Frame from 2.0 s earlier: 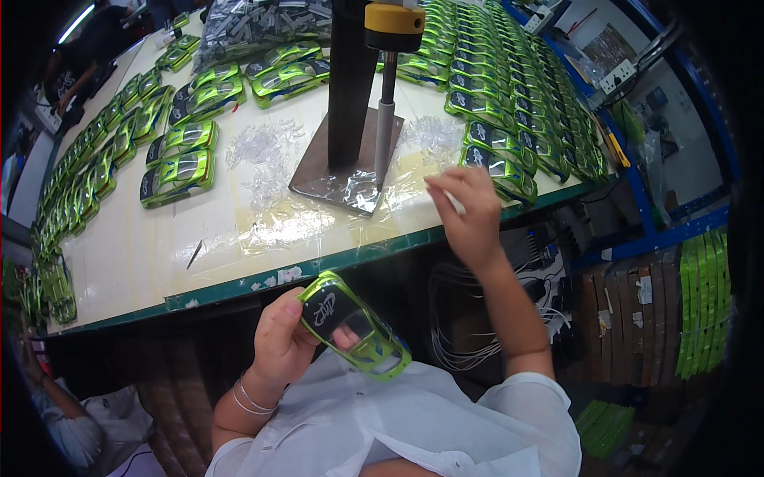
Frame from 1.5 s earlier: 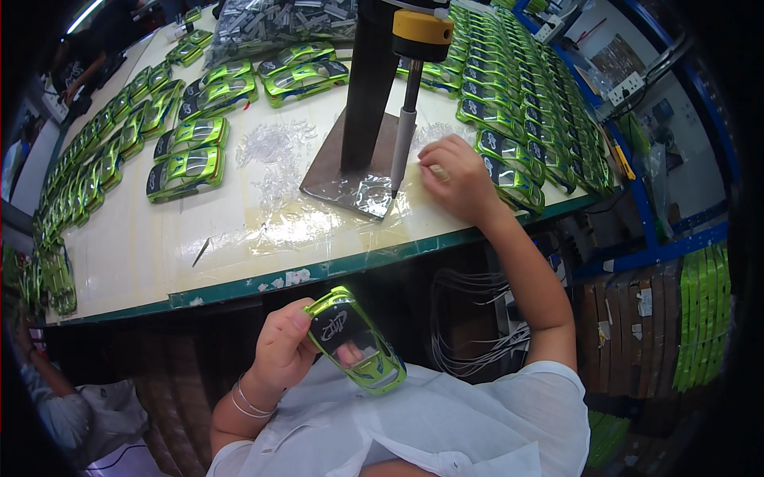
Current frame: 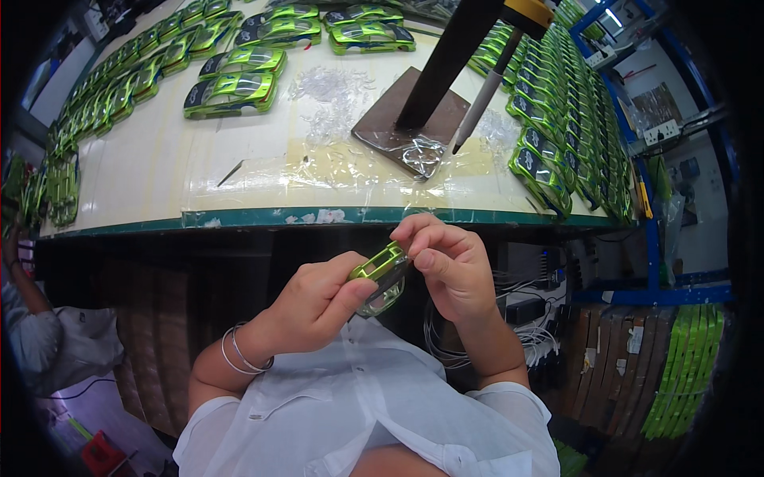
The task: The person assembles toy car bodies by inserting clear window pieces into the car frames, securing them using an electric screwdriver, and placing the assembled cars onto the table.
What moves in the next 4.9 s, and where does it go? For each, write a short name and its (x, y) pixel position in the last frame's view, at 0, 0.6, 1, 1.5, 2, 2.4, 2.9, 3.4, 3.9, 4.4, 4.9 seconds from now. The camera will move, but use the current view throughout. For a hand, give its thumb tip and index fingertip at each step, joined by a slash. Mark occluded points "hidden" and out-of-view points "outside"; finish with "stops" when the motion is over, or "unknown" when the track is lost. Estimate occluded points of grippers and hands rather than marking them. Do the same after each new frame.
green toy car body: (381, 279) (373, 287) (370, 272) (381, 280) (430, 286) (465, 230) (477, 220) (488, 224) (498, 220) (485, 209) (501, 197)
left hand: (369, 283)/(373, 283) (367, 289)/(365, 288) (358, 272)/(362, 278) (338, 259)/(365, 241) (401, 314)/(409, 218) (453, 264)/(430, 162) (469, 254)/(441, 143) (477, 249)/(447, 150) (490, 253)/(452, 151) (467, 254)/(424, 152) (464, 308)/(428, 156)
right hand: (419, 260)/(413, 254) (404, 264)/(400, 257) (379, 287)/(395, 235) (361, 310)/(366, 294) (459, 287)/(436, 222) (487, 188)/(431, 186) (509, 177)/(434, 169) (537, 186)/(448, 166) (545, 195)/(471, 167) (515, 182)/(453, 165) (518, 164)/(468, 172)

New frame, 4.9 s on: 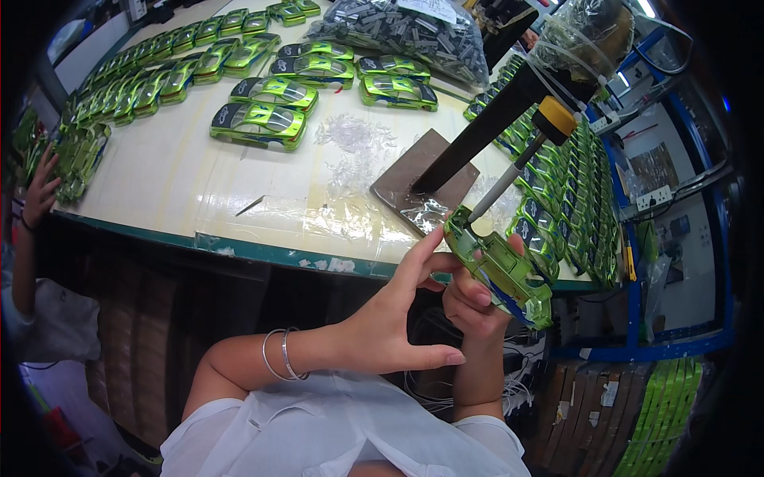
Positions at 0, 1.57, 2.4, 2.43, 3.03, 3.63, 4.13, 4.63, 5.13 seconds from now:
green toy car body: (498, 267) (482, 303) hidden hidden hidden hidden hidden hidden hidden
green toy car body: hidden (173, 164) (173, 164) (173, 164) (163, 171) (316, 337) (379, 326) (372, 334) (371, 334)
left hand: (454, 360)/(441, 225) (383, 331)/(398, 271) (282, 219)/(288, 212) (282, 219)/(287, 212) (164, 231)/(161, 214) (290, 287)/(307, 292) (323, 162)/(325, 164) (310, 178)/(309, 173) (290, 186)/(288, 184)
right hand: (516, 235)/(472, 243) (507, 267)/(461, 284) (473, 151)/(471, 121) (475, 152)/(474, 121) (555, 289)/(555, 271) (320, 336)/(338, 282) (354, 355)/(374, 296) (359, 355)/(375, 294) unknown

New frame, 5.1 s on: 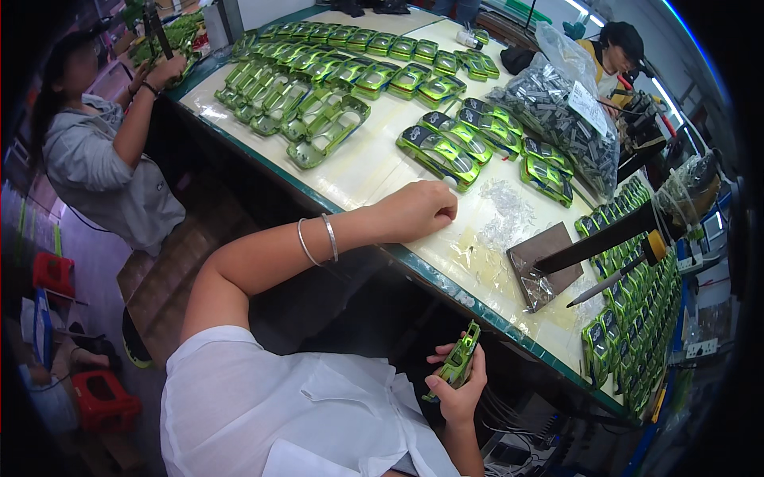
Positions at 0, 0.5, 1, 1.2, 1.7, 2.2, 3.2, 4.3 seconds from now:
green toy car body: (466, 360) (467, 359) (497, 343) (501, 346) stops
left hand: (447, 219)/(445, 216) (441, 223)/(441, 216) (463, 344)/(485, 324) (469, 356)/(489, 334) (459, 363)/(479, 339) (443, 361)/(475, 337) (460, 334)/(460, 339) (461, 307)/(465, 324)

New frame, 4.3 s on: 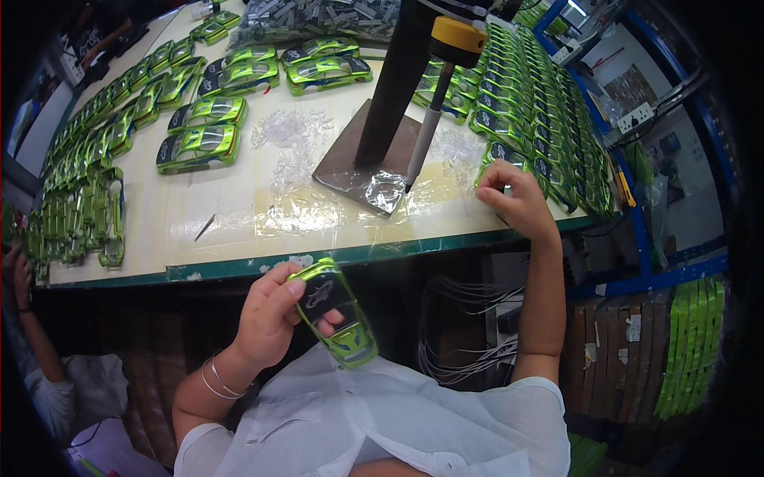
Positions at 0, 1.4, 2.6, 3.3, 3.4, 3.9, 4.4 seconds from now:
green toy car body: (333, 312) (410, 325) (386, 331) (433, 253) (438, 254) (445, 258) (450, 259)
left hand: (296, 278)/(320, 286) (407, 344)/(404, 330) (363, 320)/(379, 278) (422, 291)/(393, 182) (425, 292)/(398, 181) (430, 295)/(398, 182) (446, 297)/(410, 190)
right hand: (481, 197)/(483, 193) (430, 330)/(428, 302) (382, 380)/(408, 307) (468, 212)/(387, 210) (475, 213)/(392, 205) (506, 216)/(402, 202) (509, 228)/(432, 220)

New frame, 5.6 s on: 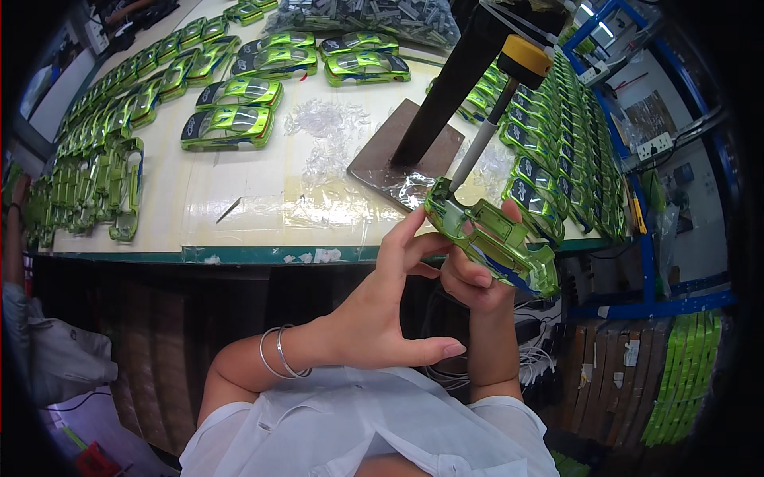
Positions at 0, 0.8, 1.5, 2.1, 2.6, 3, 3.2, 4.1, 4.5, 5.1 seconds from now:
green toy car body: (491, 240) (497, 239) (527, 234) (450, 104) (468, 82) hidden hidden hidden hidden hidden
green toy car body: (127, 190) (127, 190) (127, 190) (127, 190) (127, 190) (127, 190) (127, 194) (328, 318) (368, 318) (373, 320)
left hand: (452, 352)/(422, 203) (451, 367)/(426, 208) (348, 260)/(345, 224) (286, 207)/(290, 195) (289, 205)/(294, 194) (181, 232)/(168, 212) (140, 248)/(129, 234) (298, 269)/(305, 281) (309, 184)/(319, 171) (335, 211)/(352, 197)
right hand: (508, 204)/(466, 216) (512, 201)/(470, 201) (545, 207)/(501, 207) (441, 113)/(444, 93) (453, 94)/(461, 71) (534, 121)/(537, 103) (573, 152)/(574, 140) (323, 342)/(332, 277) (352, 354)/(356, 286) (356, 354)/(362, 290)

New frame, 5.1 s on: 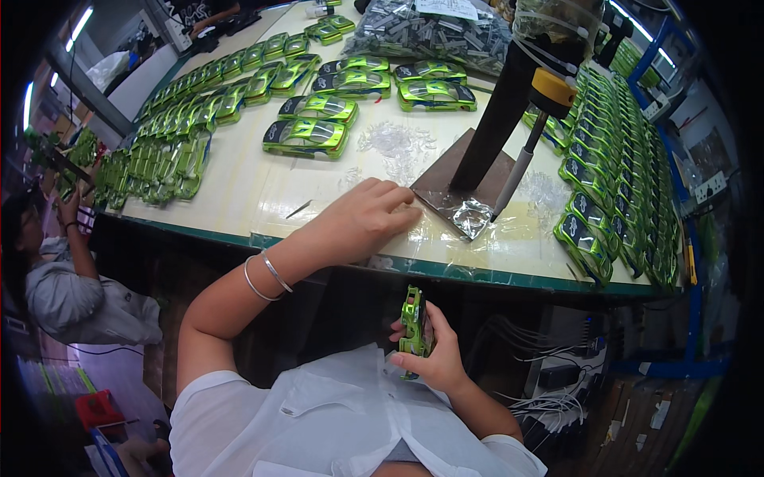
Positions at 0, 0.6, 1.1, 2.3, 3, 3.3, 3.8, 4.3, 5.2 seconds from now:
green toy car body: (413, 330) (413, 332) (412, 332) (410, 332) (432, 297) (434, 302) (432, 300) (422, 301) (393, 308)
left hand: (396, 225)/(413, 214) (379, 226)/(403, 209) (367, 210)/(374, 201) (348, 200)/(354, 190) (379, 290)/(393, 265) (403, 312)/(421, 290) (407, 323)/(429, 291) (397, 300)/(414, 289) (354, 260)/(376, 270)
right hand: (390, 359)/(410, 302) (390, 360)/(409, 305) (391, 357)/(408, 307) (390, 356)/(406, 306) (411, 326)/(446, 269) (413, 327)/(445, 272) (415, 325)/(444, 274) (405, 331)/(442, 277) (537, 200)/(540, 200)

